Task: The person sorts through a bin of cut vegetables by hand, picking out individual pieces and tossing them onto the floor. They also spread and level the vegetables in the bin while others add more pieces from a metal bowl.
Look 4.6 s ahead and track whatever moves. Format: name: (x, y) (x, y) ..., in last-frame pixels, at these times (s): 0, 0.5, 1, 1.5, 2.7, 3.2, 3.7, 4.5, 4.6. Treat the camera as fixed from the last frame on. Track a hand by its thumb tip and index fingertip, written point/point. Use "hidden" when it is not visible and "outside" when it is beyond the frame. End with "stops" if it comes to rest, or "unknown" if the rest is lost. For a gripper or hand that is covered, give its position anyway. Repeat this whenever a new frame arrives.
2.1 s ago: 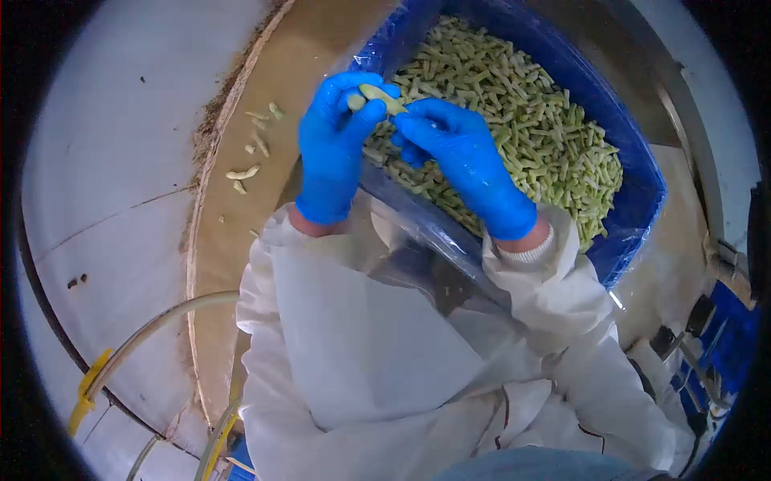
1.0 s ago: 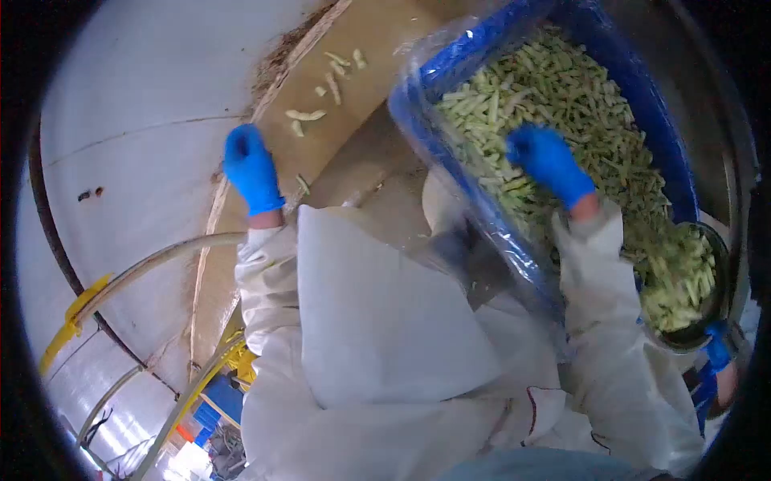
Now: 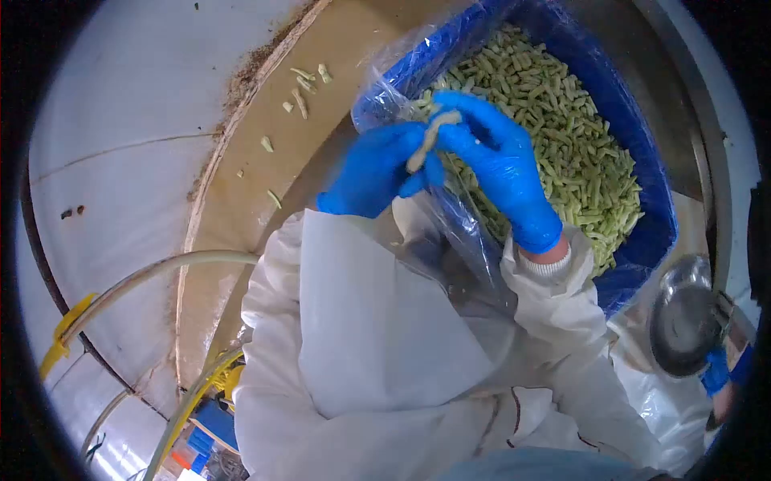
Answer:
long curved pale bean pod: (430, 137) (490, 143) (499, 148) (493, 157) hidden hidden hidden hidden hidden
short green bean piece: (266, 144) (266, 144) (266, 144) (266, 144) hidden (417, 93) (459, 106) hidden hidden
pale cut bean piece: hidden hidden hidden hidden hidden hidden (533, 154) (521, 216) (517, 187)
left hand: (434, 154)/(436, 149) (466, 161)/(471, 149) (479, 161)/(484, 139) (477, 162)/(484, 146) (269, 123)/(262, 119) (423, 73)/(427, 66) (457, 90)/(472, 81) (511, 220)/(512, 212) (519, 201)/(525, 187)
right hand: (451, 132)/(444, 103) (512, 146)/(502, 128) (514, 154)/(509, 139) (501, 168)/(498, 148) (569, 203)/(575, 188) (532, 134)/(534, 130) (534, 172)/(531, 159) (541, 234)/(525, 229) (557, 238)/(540, 228)

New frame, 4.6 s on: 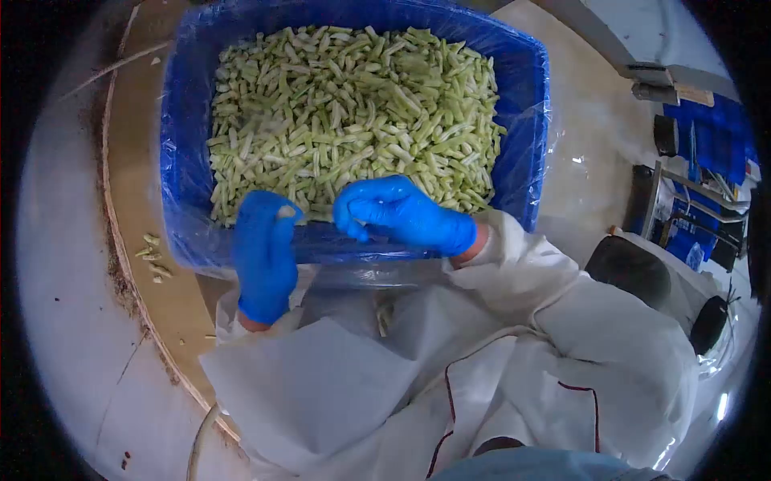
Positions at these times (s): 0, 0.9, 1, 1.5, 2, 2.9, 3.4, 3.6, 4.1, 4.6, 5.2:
pale cut bean piece: hidden hidden hidden (388, 153) (342, 217) hidden hidden hidden hidden hidden hidden
left hand: (300, 219)/(296, 202) (259, 221)/(247, 202) (260, 224)/(248, 207) (298, 215)/(292, 184) (333, 224)/(330, 215) (276, 234)/(256, 216) (269, 228)/(257, 225) (268, 229)/(256, 228) (205, 244)/(205, 229) (425, 111)/(400, 63) (268, 206)/(241, 176)
right hand: (356, 217)/(337, 222) (329, 213)/(305, 181) (387, 198)/(373, 175) (397, 167)/(401, 153) (349, 226)/(338, 214) (270, 88)/(286, 33) (369, 161)/(359, 113) (436, 161)/(438, 113) (467, 241)/(471, 211) (460, 241)/(462, 225) (467, 261)/(468, 243)

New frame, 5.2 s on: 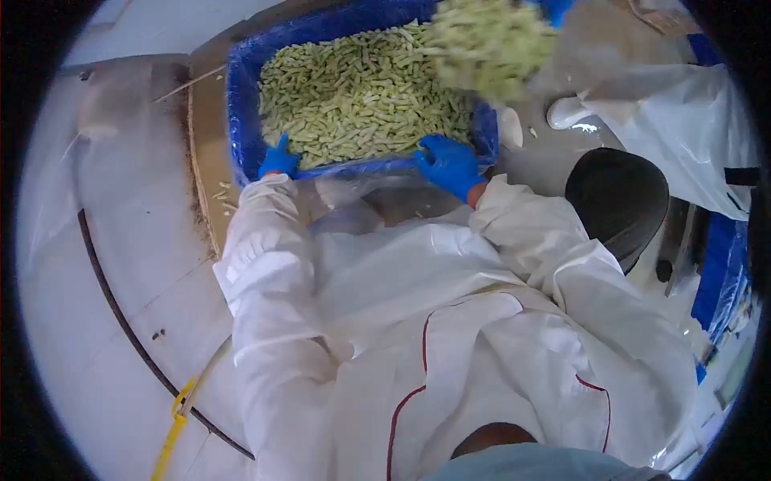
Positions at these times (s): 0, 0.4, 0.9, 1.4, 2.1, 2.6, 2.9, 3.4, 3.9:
left hand: (301, 154)/(285, 139) (291, 155)/(288, 162) stops
right hand: (417, 160)/(425, 152) (420, 157)/(425, 151) (419, 156)/(424, 149) (310, 104)/(310, 60) (419, 106)/(402, 71) (391, 142)/(370, 120) (408, 70)/(401, 48) (405, 63)/(408, 33) (352, 141)/(324, 130)

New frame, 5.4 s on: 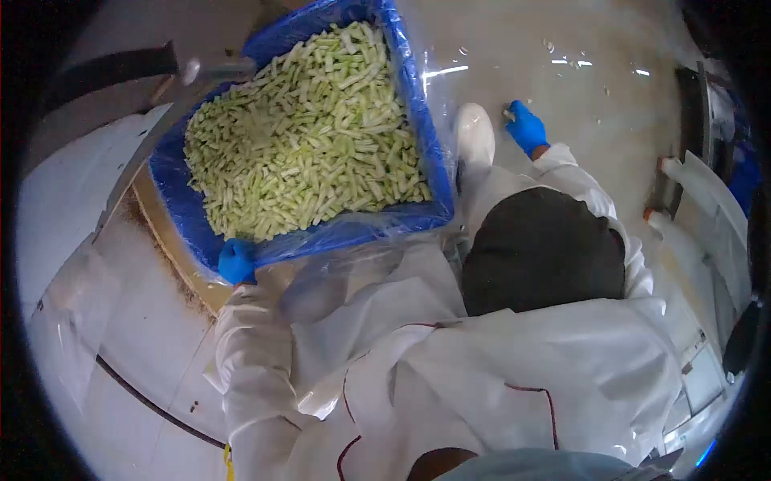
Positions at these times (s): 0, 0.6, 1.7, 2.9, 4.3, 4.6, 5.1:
left hand: (238, 242)/(244, 244) (249, 220)/(238, 215) (291, 230)/(264, 185) (288, 254)/(261, 236) (334, 162)/(332, 160) (220, 258)/(219, 251) (247, 265)/(232, 264)
right hand: (507, 117)/(509, 107) (414, 106)/(396, 93) (430, 109)/(408, 101) (627, 203)/(624, 184) (405, 223)/(400, 214) (399, 232)/(398, 217) (398, 222)/(402, 207)

